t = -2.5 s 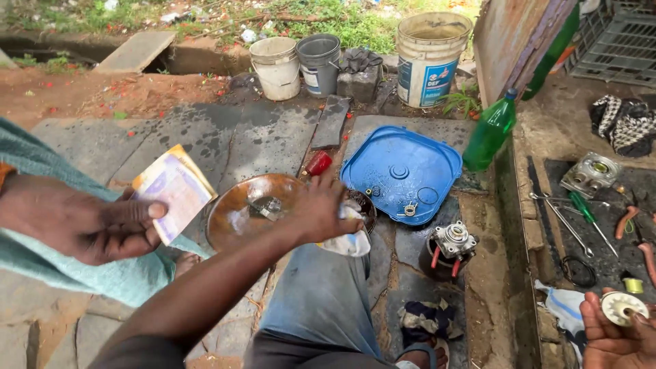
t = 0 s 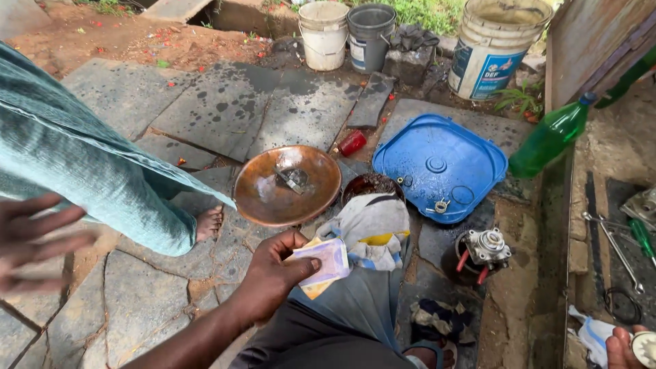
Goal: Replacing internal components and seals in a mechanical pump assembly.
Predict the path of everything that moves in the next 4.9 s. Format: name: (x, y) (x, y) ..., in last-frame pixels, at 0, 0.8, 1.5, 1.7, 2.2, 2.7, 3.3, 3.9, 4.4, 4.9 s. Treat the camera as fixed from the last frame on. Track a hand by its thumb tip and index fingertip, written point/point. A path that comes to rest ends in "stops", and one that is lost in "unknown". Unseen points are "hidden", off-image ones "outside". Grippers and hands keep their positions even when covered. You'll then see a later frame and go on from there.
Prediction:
folded banknotes: (321, 264) (302, 288) (300, 273) (289, 273) (288, 288) (301, 267) (291, 285) (295, 271) (265, 282) hidden
cream plastic pump piston: (646, 347) hidden hidden hidden (633, 349) (638, 351) (633, 350) (637, 347) (644, 349) (624, 344)
left hand: (315, 261)/(314, 256) (303, 291)/(308, 281) (300, 272)/(305, 269) (285, 266)/(295, 259) (292, 286)/(295, 277) (301, 262)/(306, 255) (295, 270)/(295, 272) (289, 266)/(297, 264) (266, 275)/(273, 283) (274, 313)/(278, 310)
right hand: (617, 339)/(632, 336) (618, 348)/(627, 342) (623, 349)/(628, 341) (622, 348)/(632, 338) (613, 355)/(609, 358) (619, 347)/(631, 342) (617, 352)/(625, 346) (655, 358)/(636, 339) outside/(647, 344) (645, 357)/(637, 334)

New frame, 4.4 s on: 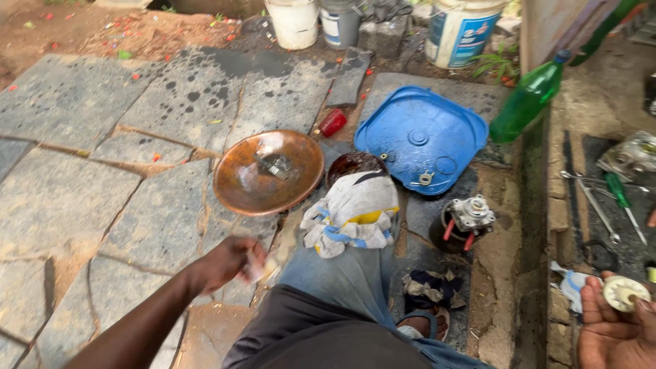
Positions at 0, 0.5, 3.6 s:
cream plastic pump piston: (625, 293) (606, 291) (601, 290)
left hand: (254, 259)/(262, 267) (268, 295)/(272, 292) unknown
right hand: (638, 304)/(629, 288) (625, 301)/(618, 280) (621, 300)/(613, 281)

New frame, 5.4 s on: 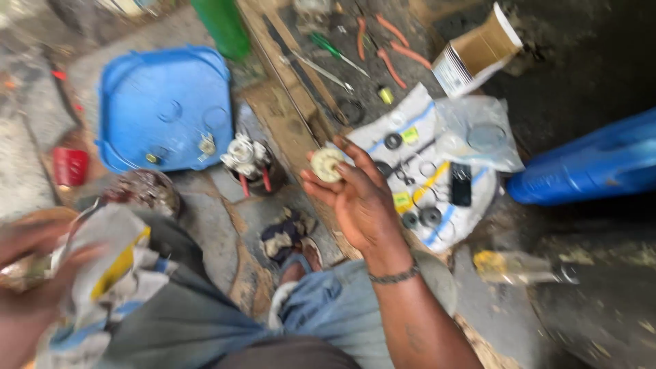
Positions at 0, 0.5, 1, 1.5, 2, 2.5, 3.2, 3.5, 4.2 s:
cream plastic pump piston: (328, 164) (482, 141) (491, 136) (485, 136) (485, 132) (485, 134) (425, 127) (320, 145) (203, 187)
small black rubber seal: hidden (396, 172) (396, 172) (396, 172) (396, 172) (394, 163) (391, 144) (314, 153) (196, 196)
left hand: (127, 243)/(115, 204) (375, 185)/(376, 175) (394, 176)/(391, 175) (396, 175)/(393, 171) (347, 110)/(344, 112) (391, 165)/(391, 167) (388, 149)/(386, 142) (310, 158)/(309, 149) (184, 198)/(194, 190)
right hand: (343, 166)/(338, 142) (497, 143)/(499, 131) (510, 139)/(502, 130) (504, 140)/(495, 131) (506, 134)/(493, 127) (507, 135)/(494, 127) (434, 134)/(446, 108) (333, 153)/(342, 113) (205, 202)/(226, 147)

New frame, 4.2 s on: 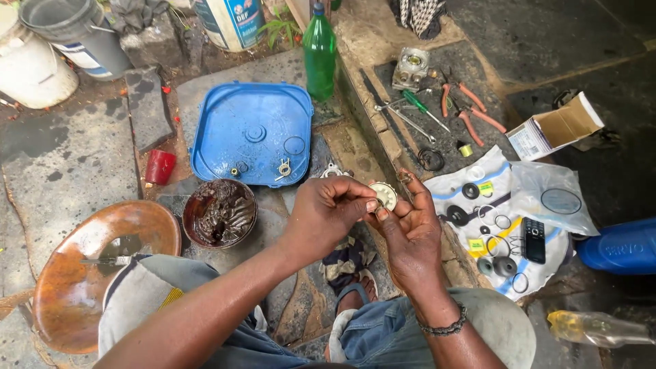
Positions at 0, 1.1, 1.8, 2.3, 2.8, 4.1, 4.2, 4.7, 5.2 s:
cream plastic pump piston: (381, 197) (340, 195) (352, 201) (340, 198) (333, 200) (340, 205) (340, 205) (340, 209) (333, 212)
left hand: (371, 203)/(375, 198) (340, 193)/(336, 181) (340, 219)/(346, 177) (339, 219)/(339, 184) (328, 218)/(334, 182) (335, 221)/(339, 189) (336, 222)/(341, 192) (341, 226)/(341, 193) (329, 196)/(336, 211)
right hand: (380, 209)/(401, 170) (353, 192)/(354, 171) (375, 191)/(358, 182) (363, 196)/(348, 180) (355, 216)/(344, 196) (362, 224)/(351, 211) (367, 223)/(354, 210) (364, 226)/(350, 202) (366, 232)/(344, 205)

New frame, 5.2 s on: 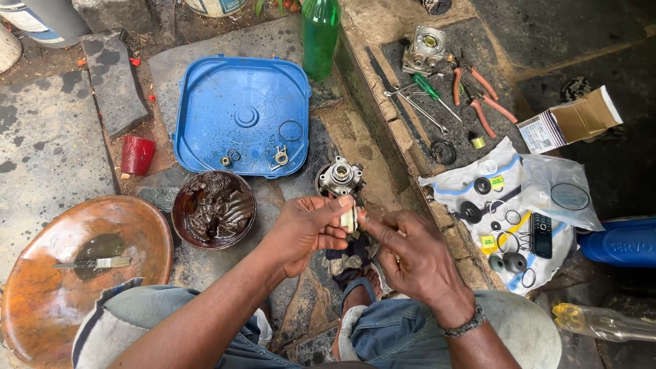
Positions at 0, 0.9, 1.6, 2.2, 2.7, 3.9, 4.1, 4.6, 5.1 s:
cream plastic pump piston: (348, 218) (353, 202) (369, 223) (365, 223) (361, 222) (353, 207) stops
small black rubber seal: hidden hidden (358, 222) (355, 222) hidden hidden hidden (343, 208) (344, 209)
left hand: (346, 201)/(351, 216) (354, 221)/(352, 188) (363, 238)/(362, 214) (360, 237)/(360, 216) (356, 224)/(356, 210) (340, 199)/(345, 207) (345, 206)/(346, 199) (354, 219)/(352, 195) (350, 221)/(350, 197)
right hand: (387, 243)/(365, 214) (377, 237)/(367, 205) (373, 242)/(377, 193) (367, 244)/(368, 199) (366, 245)/(364, 203) (364, 240)/(356, 214) (365, 242)/(356, 216) (372, 240)/(359, 216) (385, 234)/(373, 204)

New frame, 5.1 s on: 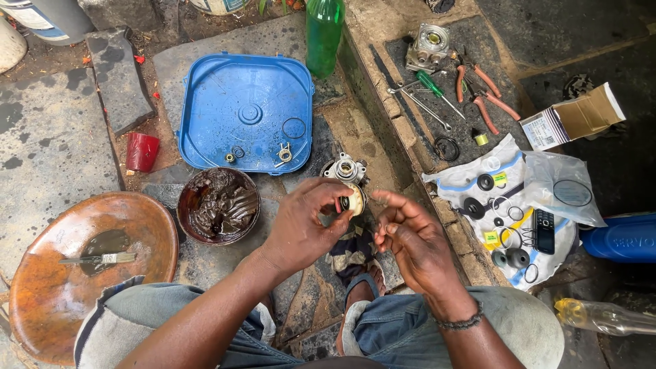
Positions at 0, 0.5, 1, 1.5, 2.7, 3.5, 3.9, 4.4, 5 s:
cream plastic pump piston: (353, 201) (354, 208) (324, 167) (336, 159) (339, 154) (346, 157) (349, 158) (339, 161) (329, 159)
small black rubber seal: (343, 203) hidden hidden hidden hidden hidden (344, 158) hidden hidden
left hand: (349, 215)/(349, 191) (349, 210)/(348, 198) (321, 170)/(321, 160) (328, 156)/(330, 152) (331, 150)/(333, 146) (341, 155)/(341, 149) (347, 166)/(343, 150) (336, 166)/(334, 154) (326, 160)/(325, 152)
right hand: (385, 228)/(373, 198) (373, 233)/(364, 202) (405, 192)/(406, 168) (402, 190)/(403, 170) (392, 194)/(399, 167) (391, 197)/(398, 170) (388, 197)/(394, 172) stops

